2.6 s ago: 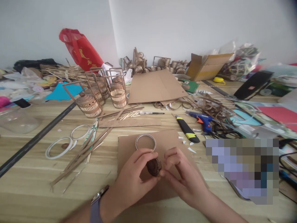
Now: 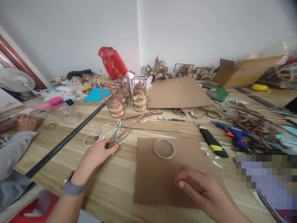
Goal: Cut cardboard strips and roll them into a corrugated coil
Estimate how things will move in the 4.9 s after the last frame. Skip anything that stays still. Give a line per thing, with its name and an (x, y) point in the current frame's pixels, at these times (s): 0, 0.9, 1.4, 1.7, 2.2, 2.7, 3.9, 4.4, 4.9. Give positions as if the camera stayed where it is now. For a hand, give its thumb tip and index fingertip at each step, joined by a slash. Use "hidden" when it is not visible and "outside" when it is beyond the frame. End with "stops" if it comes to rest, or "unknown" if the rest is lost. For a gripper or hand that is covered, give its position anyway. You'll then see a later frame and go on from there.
rolled corrugated cardboard coil: hidden (108, 145) (186, 195) (178, 175) (156, 163) (155, 160) (155, 160) (155, 160) (153, 159)
long narrow corrugated cardboard strip: hidden (128, 136) (202, 132) (237, 143) (229, 149) (240, 154) (201, 157) (214, 148) (256, 196)
right hand: (177, 179)/(179, 188) (176, 181)/(177, 191) (195, 158)/(183, 154) (205, 150)/(201, 149) (218, 156)/(210, 155) (222, 172)/(205, 184) (246, 140)/(249, 166) (260, 140)/(277, 155) (255, 147)/(271, 160)

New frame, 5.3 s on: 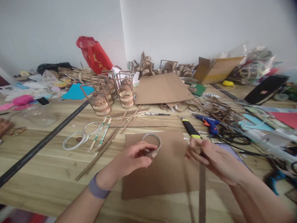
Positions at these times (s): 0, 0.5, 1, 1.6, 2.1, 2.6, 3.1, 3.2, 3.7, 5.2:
rolled corrugated cardboard coil: (150, 154) (154, 162) (153, 167) (156, 169) (154, 165) (151, 165) (151, 165) (153, 169) (152, 163) (155, 165)
long narrow corrugated cardboard strip: (202, 183) (198, 163) (205, 183) (204, 180) (197, 181) (190, 166) (171, 155) (167, 154) (171, 153) (175, 152)
left hand: (150, 161)/(157, 150) (154, 165)/(164, 161) (153, 171)/(161, 171) (155, 173)/(160, 176) (154, 169)/(164, 155) (159, 169)/(161, 150) (164, 184)/(162, 153) (160, 188)/(163, 154) (163, 182)/(159, 148) (164, 187)/(162, 152)
right hand: (203, 139)/(202, 158) (177, 157)/(175, 162) (161, 169)/(154, 168) (159, 175)/(153, 174) (159, 174)/(152, 160) (165, 170)/(153, 162) (165, 172)/(154, 164) (165, 172)/(155, 166) (166, 173)/(155, 166) (163, 172)/(158, 172)

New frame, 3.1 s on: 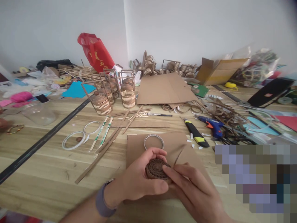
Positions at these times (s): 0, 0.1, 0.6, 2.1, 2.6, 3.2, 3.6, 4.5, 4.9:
rolled corrugated cardboard coil: (157, 170) (160, 175) (157, 168) (160, 169) (157, 170) (145, 149) (153, 183) (157, 174) (158, 178)
long narrow corrugated cardboard strip: (177, 159) (173, 158) (176, 157) (181, 156) (180, 158) (159, 139) (188, 201) (191, 185) (193, 190)
thin white tape roll: (154, 144) (154, 144) (154, 144) (154, 144) (154, 144) (153, 144) (161, 154) (153, 145) (155, 148)
left hand: (172, 191)/(167, 157) (169, 196)/(168, 157) (169, 187)/(164, 150) (170, 193)/(167, 155) (167, 190)/(168, 164) (154, 162)/(152, 141) (156, 213)/(166, 179) (161, 196)/(162, 165) (163, 201)/(164, 171)
right hand: (170, 177)/(158, 168) (170, 177)/(159, 169) (171, 178)/(159, 170) (168, 177)/(162, 176) (171, 177)/(159, 173) (169, 148)/(156, 145) (178, 152)/(168, 148) (180, 150)/(173, 147) (172, 153)/(169, 155)

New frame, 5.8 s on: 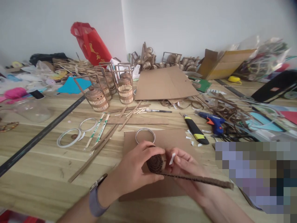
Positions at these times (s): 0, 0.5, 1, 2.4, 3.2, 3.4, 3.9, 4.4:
rolled corrugated cardboard coil: (156, 163) (157, 161) (158, 163) (162, 166) (163, 167) (160, 164) (155, 156) (153, 160)
long narrow corrugated cardboard strip: (194, 178) (194, 176) (196, 179) (198, 201) (199, 205) (167, 205) (178, 193) (176, 194)
small white piece of tape: (172, 159) (169, 162) (169, 159) (170, 162) (168, 166) (167, 167) (162, 158) (161, 158)
left hand: (162, 178)/(164, 155) (166, 179)/(167, 161) (167, 180)/(169, 164) (164, 174)/(170, 162) (163, 176)/(175, 161) (163, 177)/(172, 158) (149, 165)/(163, 149) (146, 168)/(160, 150)
right hand: (174, 157)/(171, 160) (171, 161)/(169, 162) (168, 163)/(169, 162) (170, 164)/(166, 153) (169, 168)/(165, 153) (164, 176)/(162, 149) (164, 160)/(163, 163) (162, 159)/(159, 166)

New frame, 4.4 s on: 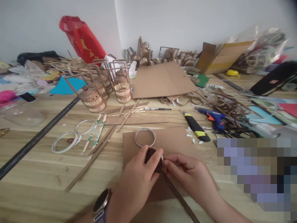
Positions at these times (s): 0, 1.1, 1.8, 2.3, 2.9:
long narrow corrugated cardboard strip: (179, 196) (181, 196) (181, 197) (186, 203) (195, 196)
small white piece of tape: (162, 159) (160, 160) (161, 160) (172, 148) (183, 135)
right hand: (164, 161)/(161, 167) (166, 160)/(161, 164) (166, 163)/(163, 170) (167, 162)/(166, 171) (187, 140)/(187, 141)

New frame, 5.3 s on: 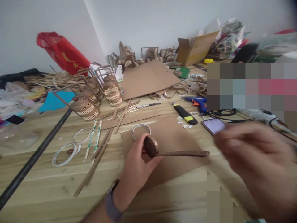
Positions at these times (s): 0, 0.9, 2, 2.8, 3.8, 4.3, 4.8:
rolled corrugated cardboard coil: (150, 146) (162, 155) (152, 145) (154, 149) (71, 137) (83, 130) hidden
long narrow corrugated cardboard strip: (182, 154) (172, 137) (164, 139) (161, 144) hidden hidden hidden
long narrow brown cardboard strip: (95, 162) (95, 162) (95, 162) (95, 162) (74, 118) (60, 124) hidden
wide flat cardboard strip: (131, 119) (131, 119) (131, 119) (131, 119) (117, 115) (124, 109) (131, 114)
left hand: (156, 155)/(149, 135) (161, 164)/(164, 143) (153, 151)/(149, 134) (157, 154)/(153, 135) (83, 132)/(65, 136) (89, 128)/(73, 125) unknown
right hand: (204, 146)/(200, 134) (165, 140)/(168, 145) (159, 143)/(164, 153) (157, 148)/(164, 157) (155, 159)/(157, 166) (155, 160)/(159, 168) (157, 156)/(151, 156)

